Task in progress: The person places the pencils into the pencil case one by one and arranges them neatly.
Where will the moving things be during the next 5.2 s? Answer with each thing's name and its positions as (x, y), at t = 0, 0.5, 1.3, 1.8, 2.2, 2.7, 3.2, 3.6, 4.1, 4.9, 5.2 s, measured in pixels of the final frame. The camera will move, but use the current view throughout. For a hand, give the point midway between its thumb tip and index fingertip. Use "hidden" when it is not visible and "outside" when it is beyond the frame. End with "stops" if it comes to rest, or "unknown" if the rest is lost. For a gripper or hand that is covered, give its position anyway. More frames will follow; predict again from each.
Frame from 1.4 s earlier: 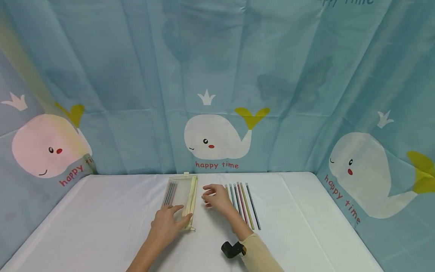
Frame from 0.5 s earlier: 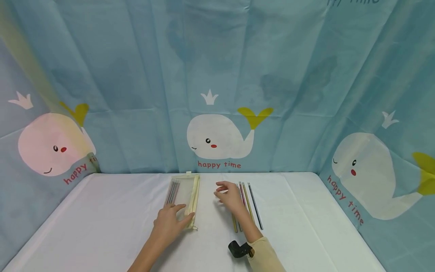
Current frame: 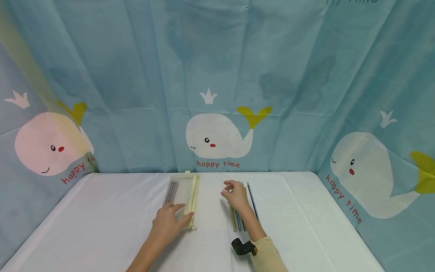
yellow pencil: (232, 212) (231, 209) (227, 210) (222, 211) (221, 210) (220, 209) (216, 209) (213, 209) (208, 205) (204, 204) (201, 205)
right hand: (219, 189) (220, 191) (217, 200) (214, 203) (214, 203) (212, 200) (208, 201) (204, 202) (199, 196) (196, 196) (192, 197)

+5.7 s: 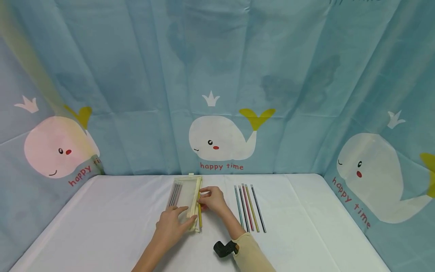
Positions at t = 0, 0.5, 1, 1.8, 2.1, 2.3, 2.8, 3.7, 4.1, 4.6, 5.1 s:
teal pencil: (239, 209) (239, 209) (239, 209) (239, 209) (239, 209) (239, 209) (239, 209) (239, 209) (235, 210) (230, 210) (227, 210)
right hand: (193, 199) (192, 196) (190, 197) (200, 194) (205, 193) (207, 191) (219, 188) (230, 189) (230, 192) (224, 197) (223, 200)

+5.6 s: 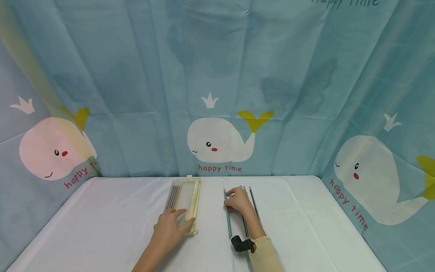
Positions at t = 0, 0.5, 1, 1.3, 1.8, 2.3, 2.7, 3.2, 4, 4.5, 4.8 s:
teal pencil: (228, 214) (225, 212) (219, 212) (215, 214) (211, 212) (204, 212) (200, 212) (195, 210) (187, 209) hidden hidden
right hand: (221, 201) (218, 199) (213, 198) (209, 199) (203, 198) (198, 199) (195, 197) (191, 194) (186, 196) (192, 197) (198, 196)

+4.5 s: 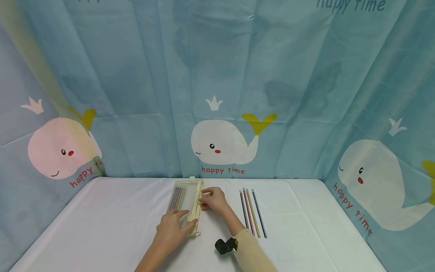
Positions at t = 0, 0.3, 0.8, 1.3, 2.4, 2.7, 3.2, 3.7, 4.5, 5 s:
black striped pencil: (245, 212) (245, 212) (245, 212) (245, 212) (245, 218) (244, 217) (240, 219) (237, 222) (233, 221) (229, 219)
right hand: (195, 198) (201, 198) (216, 195) (228, 193) (236, 197) (234, 198) (230, 206) (229, 208) (225, 206) (220, 205)

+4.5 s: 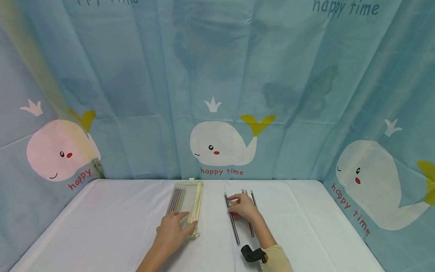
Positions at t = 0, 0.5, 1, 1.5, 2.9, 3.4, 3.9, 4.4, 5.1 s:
black striped pencil: (232, 219) (227, 218) (223, 217) (219, 215) (204, 213) (199, 212) (193, 211) (186, 206) hidden
right hand: (224, 207) (219, 206) (214, 205) (209, 203) (195, 199) (192, 198) (189, 198) (190, 198) (201, 198)

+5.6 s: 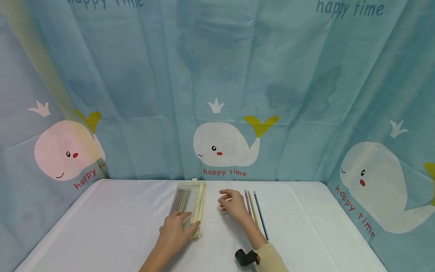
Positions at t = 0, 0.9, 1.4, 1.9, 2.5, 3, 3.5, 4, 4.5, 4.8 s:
red pencil: (248, 205) (248, 205) (248, 205) (251, 216) (248, 217) (246, 218) (242, 220) (241, 220) (240, 218) (238, 217)
right hand: (215, 198) (226, 197) (236, 196) (241, 198) (239, 202) (237, 208) (236, 211) (235, 209) (234, 207) (232, 205)

